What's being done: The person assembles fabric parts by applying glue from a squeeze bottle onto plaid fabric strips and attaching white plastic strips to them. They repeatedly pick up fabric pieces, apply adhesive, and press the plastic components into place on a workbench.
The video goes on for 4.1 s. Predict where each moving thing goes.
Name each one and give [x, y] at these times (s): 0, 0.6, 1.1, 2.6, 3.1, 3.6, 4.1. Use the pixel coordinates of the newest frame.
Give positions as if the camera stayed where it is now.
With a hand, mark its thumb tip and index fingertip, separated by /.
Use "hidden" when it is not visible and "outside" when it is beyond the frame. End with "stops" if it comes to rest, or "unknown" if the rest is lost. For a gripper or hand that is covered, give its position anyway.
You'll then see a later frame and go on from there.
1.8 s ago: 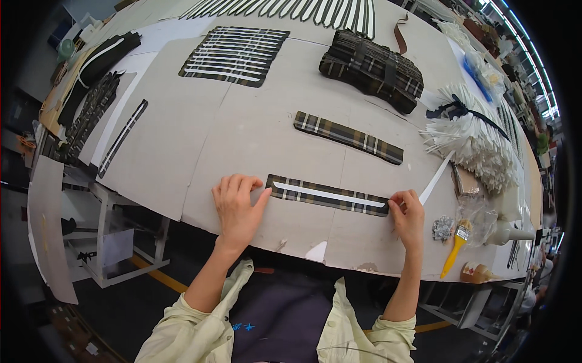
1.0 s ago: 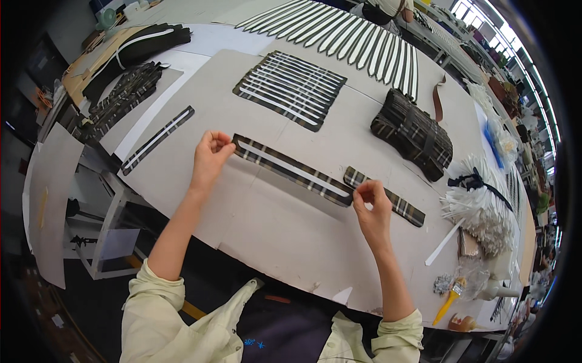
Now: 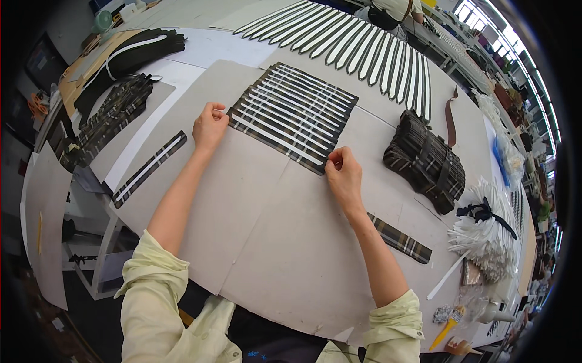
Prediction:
crumpled grey patterned rag: [443, 315] [443, 315] [443, 315] hidden [431, 292] hidden hidden
left hand: [225, 117]/[221, 109] [227, 118]/[222, 113] [218, 109]/[219, 108] [223, 197]/[228, 196] [216, 190]/[221, 189] [209, 137]/[212, 133] [233, 137]/[243, 122]
right hand: [329, 162]/[332, 158] [330, 165]/[331, 160] [353, 189]/[350, 176] [449, 307]/[451, 308] [442, 287]/[443, 285] [280, 106]/[278, 105] [256, 115]/[258, 117]

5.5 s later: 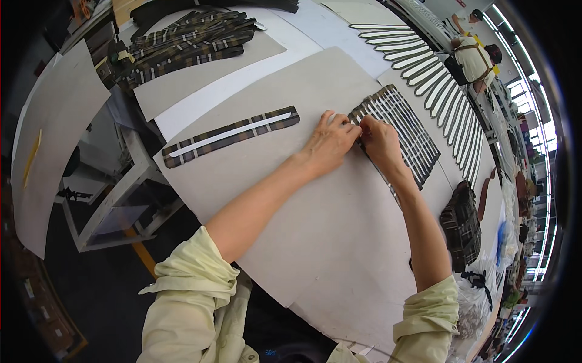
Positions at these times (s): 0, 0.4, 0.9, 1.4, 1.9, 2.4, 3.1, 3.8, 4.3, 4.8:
crumpled grey patterned rag: hidden hidden hidden [478, 305] [455, 280] [405, 242] [417, 244] [393, 144] [363, 138] [361, 140]
left hand: [337, 142]/[354, 135] [339, 143]/[355, 134] [340, 142]/[354, 135] [341, 133]/[353, 129] [335, 131]/[349, 131] [340, 126]/[353, 121] [340, 128]/[356, 115] [336, 135]/[357, 117] [339, 138]/[358, 113] [338, 139]/[357, 113]
right hand: [368, 135]/[364, 130] [367, 137]/[363, 132] [395, 145]/[392, 138] [481, 285]/[484, 280] [422, 241]/[424, 231] [395, 220]/[393, 214] [386, 227]/[391, 222] [390, 135]/[385, 128] [368, 137]/[365, 133] [367, 140]/[363, 140]

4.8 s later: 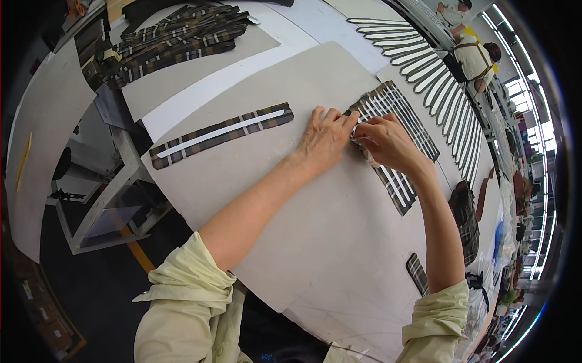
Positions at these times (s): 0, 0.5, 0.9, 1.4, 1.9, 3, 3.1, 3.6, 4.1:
plaid fabric strip with white plastic strip: [222, 132] [222, 132] [222, 132] [222, 132] [222, 132] [227, 185] [218, 227] [319, 223] [368, 170]
crumpled grey patterned rag: [359, 141] [447, 209] [432, 334] hidden hidden hidden hidden [425, 358] [425, 358]
left hand: [335, 138]/[355, 111] [332, 136]/[356, 113] [338, 130]/[358, 114] [336, 183]/[332, 184] [150, 167]/[150, 162] [169, 202]/[167, 187] [158, 232]/[158, 213] [252, 145]/[257, 137] [329, 115]/[325, 115]
right hand: [364, 139]/[361, 139] [454, 202]/[452, 191] [441, 325]/[446, 316] [431, 359]/[431, 357] [418, 361]/[425, 352] [305, 165]/[291, 195] [333, 129]/[274, 217] [399, 251]/[365, 272] [415, 207]/[397, 214]

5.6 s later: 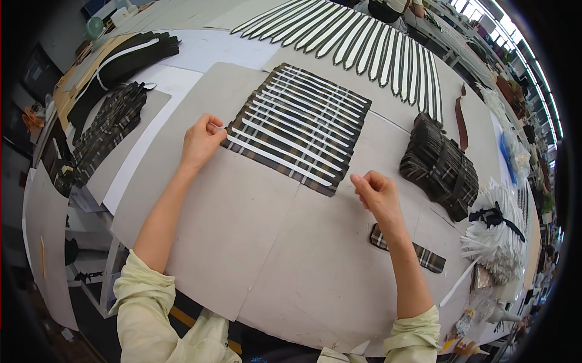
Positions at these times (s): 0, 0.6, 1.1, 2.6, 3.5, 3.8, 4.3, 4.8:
plaid fabric strip with white plastic strip: [286, 152] [286, 152] [283, 150] [286, 147] [295, 157] stops
left hand: [222, 132]/[218, 127] [226, 126]/[223, 122] [229, 123]/[225, 123] [223, 115]/[223, 111] [302, 178]/[300, 175] [311, 188]/[313, 183] [296, 148]/[301, 142] [297, 150]/[304, 143]
right hand: [354, 174]/[356, 194] [340, 178]/[344, 173] [339, 177]/[343, 176] [341, 174]/[345, 170] [385, 229]/[382, 225] [356, 172]/[356, 169] [346, 168]/[348, 169] [347, 171]/[347, 172]

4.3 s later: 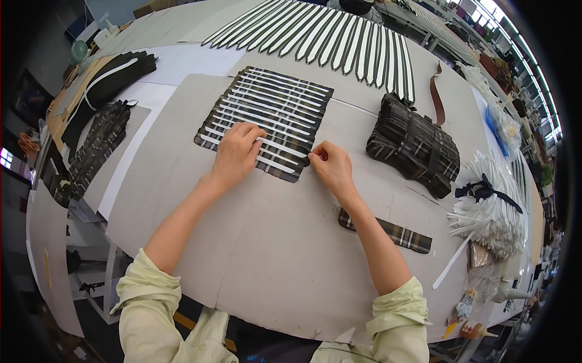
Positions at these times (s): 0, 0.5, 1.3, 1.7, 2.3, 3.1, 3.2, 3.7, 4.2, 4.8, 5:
left hand: [260, 142]/[263, 136] [261, 144]/[267, 137] [269, 150]/[279, 145] [267, 142]/[275, 139] [235, 141]/[247, 133] [213, 127]/[215, 119] [202, 125]/[200, 120] [205, 125]/[202, 125] [204, 123]/[201, 125] [203, 126]/[200, 121] [198, 128]/[194, 118]
right hand: [312, 156]/[315, 157] [314, 159]/[315, 160] [317, 158]/[318, 156] [369, 190]/[367, 186] [302, 162]/[308, 163] [307, 160]/[309, 160] [306, 160]/[309, 160] [307, 160]/[310, 161] [308, 160]/[311, 161] [309, 163]/[312, 157] [313, 165]/[314, 152]

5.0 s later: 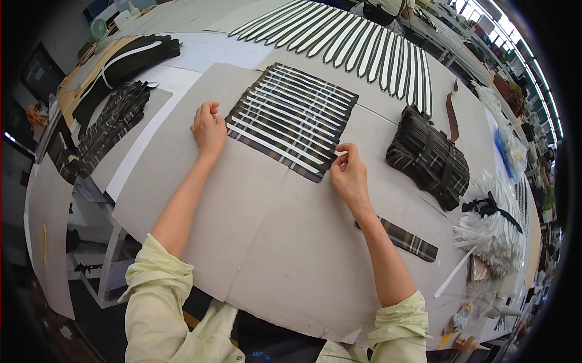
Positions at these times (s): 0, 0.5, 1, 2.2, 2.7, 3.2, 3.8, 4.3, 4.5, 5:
plain plaid fabric strip: [400, 238] [400, 238] [400, 238] [400, 238] [400, 238] [400, 238] [400, 238] [400, 238] [401, 238] [410, 219]
left hand: [222, 117]/[219, 107] [225, 123]/[221, 121] stops
right hand: [335, 166]/[337, 154] [327, 170]/[331, 169] [328, 169]/[332, 170] [327, 170]/[330, 170] [326, 170]/[329, 169] [326, 170]/[330, 170] [327, 170]/[331, 164] [385, 211]/[386, 209] [381, 217]/[383, 219] [420, 215]/[418, 210]

